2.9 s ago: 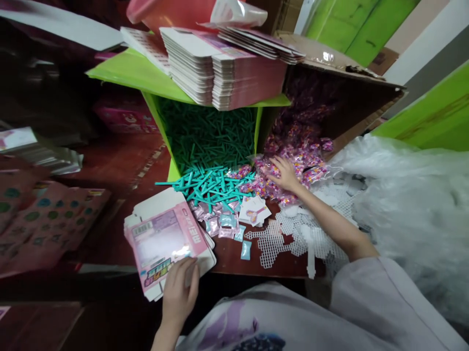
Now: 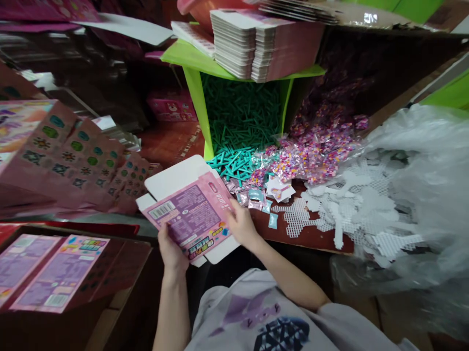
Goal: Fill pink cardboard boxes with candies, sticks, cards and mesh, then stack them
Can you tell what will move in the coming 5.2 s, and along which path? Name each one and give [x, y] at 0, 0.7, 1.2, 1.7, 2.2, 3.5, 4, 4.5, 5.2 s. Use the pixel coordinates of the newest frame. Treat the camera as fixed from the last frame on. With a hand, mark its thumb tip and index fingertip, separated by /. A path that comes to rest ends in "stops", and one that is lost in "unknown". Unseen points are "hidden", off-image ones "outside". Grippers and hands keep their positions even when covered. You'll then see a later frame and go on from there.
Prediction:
pink cardboard box: [193, 216] [257, 263] [260, 272] [261, 281] [265, 249] [270, 263] stops
clear bag of colorful candies: hidden hidden hidden hidden hidden [266, 163] [264, 164] [238, 174] [240, 186]
white and pink card: [279, 188] [279, 188] [279, 188] [279, 188] [279, 188] [291, 196] [280, 186] stops
left hand: [169, 225]/[178, 213] [238, 236]/[238, 230] [250, 236]/[248, 233] [255, 249]/[248, 258] [243, 253]/[232, 253] [251, 267]/[248, 253] [262, 171]/[249, 160] [231, 163]/[232, 168] [237, 172]/[236, 172]
right hand: [221, 213]/[225, 195] [274, 230]/[271, 227] [273, 233]/[273, 230] [277, 250]/[281, 260] [282, 251]/[277, 235] [304, 203]/[304, 203] [311, 218]/[308, 213] [332, 226]/[334, 217] [339, 228]/[335, 223]

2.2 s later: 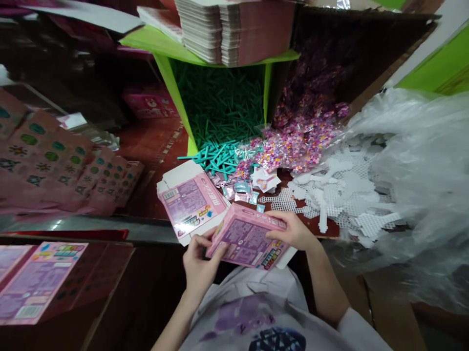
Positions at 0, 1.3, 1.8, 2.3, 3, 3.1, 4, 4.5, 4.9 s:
pink cardboard box: [249, 239] [257, 253] stops
clear bag of colorful candies: hidden [248, 154] [247, 155] [220, 166] [225, 179] [225, 179] [223, 176] [222, 174] [219, 163]
white plastic mesh piece: hidden hidden hidden hidden [310, 185] [310, 185] [307, 187] [322, 174] [321, 153]
white and pink card: [265, 180] [276, 187] [265, 177] stops
left hand: [223, 243]/[212, 243] [236, 258]/[233, 244] [246, 163]/[232, 152] [213, 156]/[214, 162] [222, 166]/[221, 167] [222, 166]/[221, 166] unknown
right hand: [261, 237]/[257, 223] [287, 191]/[287, 190] [293, 204]/[291, 200] [316, 212]/[318, 203] [321, 213]/[317, 208] [318, 210]/[315, 204] [305, 208]/[306, 204] [322, 201]/[318, 199] [294, 163]/[286, 159]

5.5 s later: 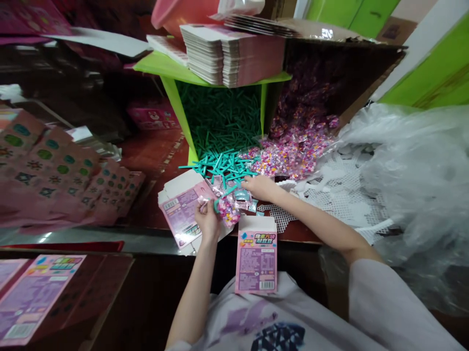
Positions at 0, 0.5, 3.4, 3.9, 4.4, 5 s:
pink cardboard box: [256, 260] [256, 260] hidden [251, 293] [235, 269] [242, 271]
clear bag of colorful candies: [227, 209] [228, 217] hidden [256, 256] [225, 231] [241, 229]
teal plastic stick: [228, 192] [225, 199] hidden [258, 234] [218, 215] [245, 218]
white plastic mesh piece: [286, 185] [289, 198] hidden [323, 332] [285, 275] [288, 276]
left hand: [210, 200]/[206, 202] [206, 211]/[201, 206] unknown
right hand: [251, 188]/[246, 188] [250, 204]/[249, 203] unknown

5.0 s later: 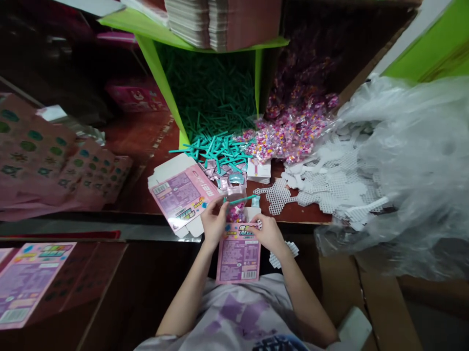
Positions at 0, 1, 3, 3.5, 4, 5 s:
pink cardboard box: [239, 252] [242, 248] hidden hidden [235, 263] [251, 261]
clear bag of colorful candies: [236, 211] [246, 213] hidden hidden [236, 229] [255, 241]
teal plastic stick: [240, 200] [237, 201] hidden hidden [221, 203] [238, 235]
white plastic mesh piece: [284, 253] [277, 227] hidden hidden hidden hidden
left hand: [228, 202]/[225, 197] [239, 211]/[236, 211] unknown
right hand: [249, 228]/[251, 225] [293, 204]/[292, 203] unknown

